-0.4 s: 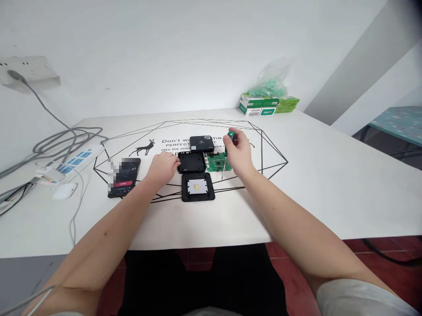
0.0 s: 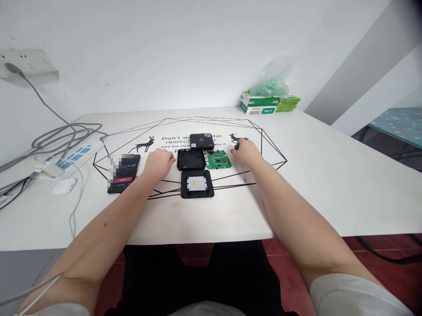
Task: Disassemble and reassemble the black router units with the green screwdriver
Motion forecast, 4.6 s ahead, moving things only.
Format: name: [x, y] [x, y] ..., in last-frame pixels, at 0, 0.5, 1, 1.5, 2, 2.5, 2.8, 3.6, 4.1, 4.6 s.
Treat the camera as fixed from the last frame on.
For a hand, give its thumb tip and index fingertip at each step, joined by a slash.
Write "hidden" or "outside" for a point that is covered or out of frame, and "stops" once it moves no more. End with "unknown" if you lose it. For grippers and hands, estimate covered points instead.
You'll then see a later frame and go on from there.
silver metal plate with yellow pad: [196, 183] [196, 183] [196, 182] [221, 178] [220, 180] [224, 181] stops
green circuit board: [218, 160] [218, 160] [218, 160] [218, 160] [218, 160] [212, 160] [212, 160] [195, 157] [192, 158] [192, 159]
left hand: [174, 158]/[173, 163] [174, 159]/[175, 155] [191, 191]/[192, 166] [191, 186]/[192, 166] [191, 180]/[191, 168] [191, 179]/[192, 170] [192, 179]/[192, 171] [191, 168]/[184, 164] [191, 167]/[185, 166] [189, 169]/[185, 160]
right hand: [233, 150]/[236, 145] [225, 151]/[228, 145] [197, 193]/[192, 182] [227, 187]/[223, 179] [227, 189]/[220, 179] [218, 170]/[216, 171] [220, 169]/[218, 173] [202, 159]/[199, 162] [197, 163]/[193, 165] [196, 165]/[193, 165]

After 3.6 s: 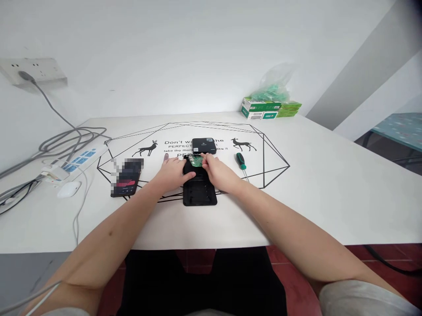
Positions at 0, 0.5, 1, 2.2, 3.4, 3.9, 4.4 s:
silver metal plate with yellow pad: [227, 186] [227, 186] [227, 186] [227, 186] [199, 190] stops
left hand: [194, 173]/[187, 169] [194, 172]/[188, 170] [192, 174]/[188, 165] [188, 172]/[188, 170] [188, 196]/[191, 167] [188, 187]/[188, 164] [172, 168]/[172, 170]
right hand: [205, 163]/[202, 167] [200, 167]/[195, 169] [199, 169]/[196, 169] [213, 175]/[214, 172] [201, 198]/[201, 194] [199, 201]/[197, 192] [233, 161]/[241, 159]

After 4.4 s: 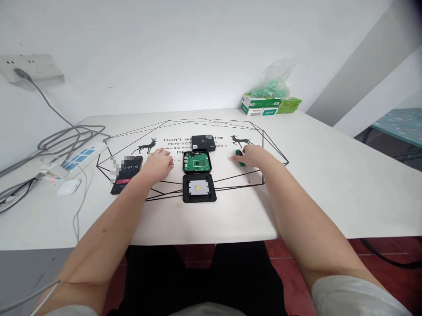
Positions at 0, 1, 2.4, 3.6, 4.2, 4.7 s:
green screwdriver: [241, 162] [208, 152] [209, 149] [200, 155] [186, 164] [187, 163]
left hand: [171, 165]/[172, 167] [166, 163]/[173, 165] [184, 164]/[185, 164] [190, 176]/[191, 181] [189, 181]/[191, 186] [187, 182]/[188, 184]
right hand: [232, 157]/[240, 156] [203, 152]/[207, 149] [212, 142]/[216, 142] [203, 152]/[198, 133] [186, 160]/[178, 146] [183, 158]/[182, 146]

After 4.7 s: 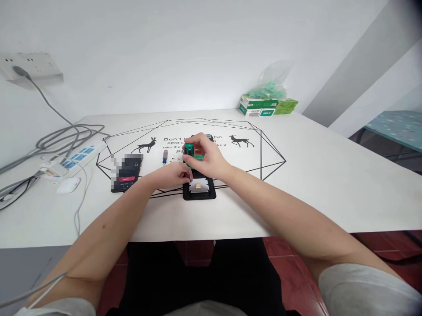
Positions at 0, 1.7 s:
green screwdriver: [189, 159] [197, 156]
left hand: [187, 180]/[188, 182] [190, 192]/[191, 160]
right hand: [184, 156]/[183, 144] [194, 151]/[195, 139]

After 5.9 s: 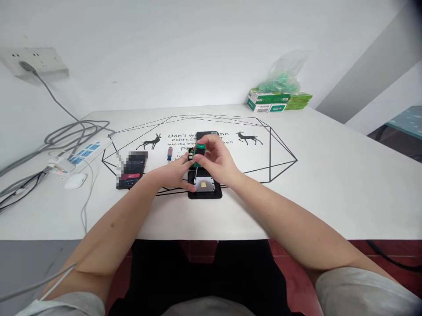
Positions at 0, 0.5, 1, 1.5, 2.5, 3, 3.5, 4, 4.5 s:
green screwdriver: [198, 159] [202, 155] [202, 148] [198, 150] [214, 145] [213, 146] [202, 160] [197, 164] [199, 167]
right hand: [196, 157]/[197, 146] [195, 153]/[204, 138] [200, 149]/[204, 142] [197, 152]/[200, 146] [220, 136]/[225, 131] [216, 138]/[222, 131] [202, 157]/[202, 139] [200, 167]/[192, 148] [192, 172]/[193, 157]

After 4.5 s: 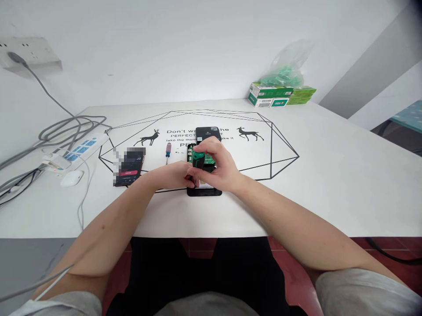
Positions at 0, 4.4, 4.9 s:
left hand: [193, 186]/[194, 188] [191, 196]/[197, 158] unknown
right hand: [191, 169]/[191, 153] [195, 160]/[198, 151] [195, 162]/[198, 151]

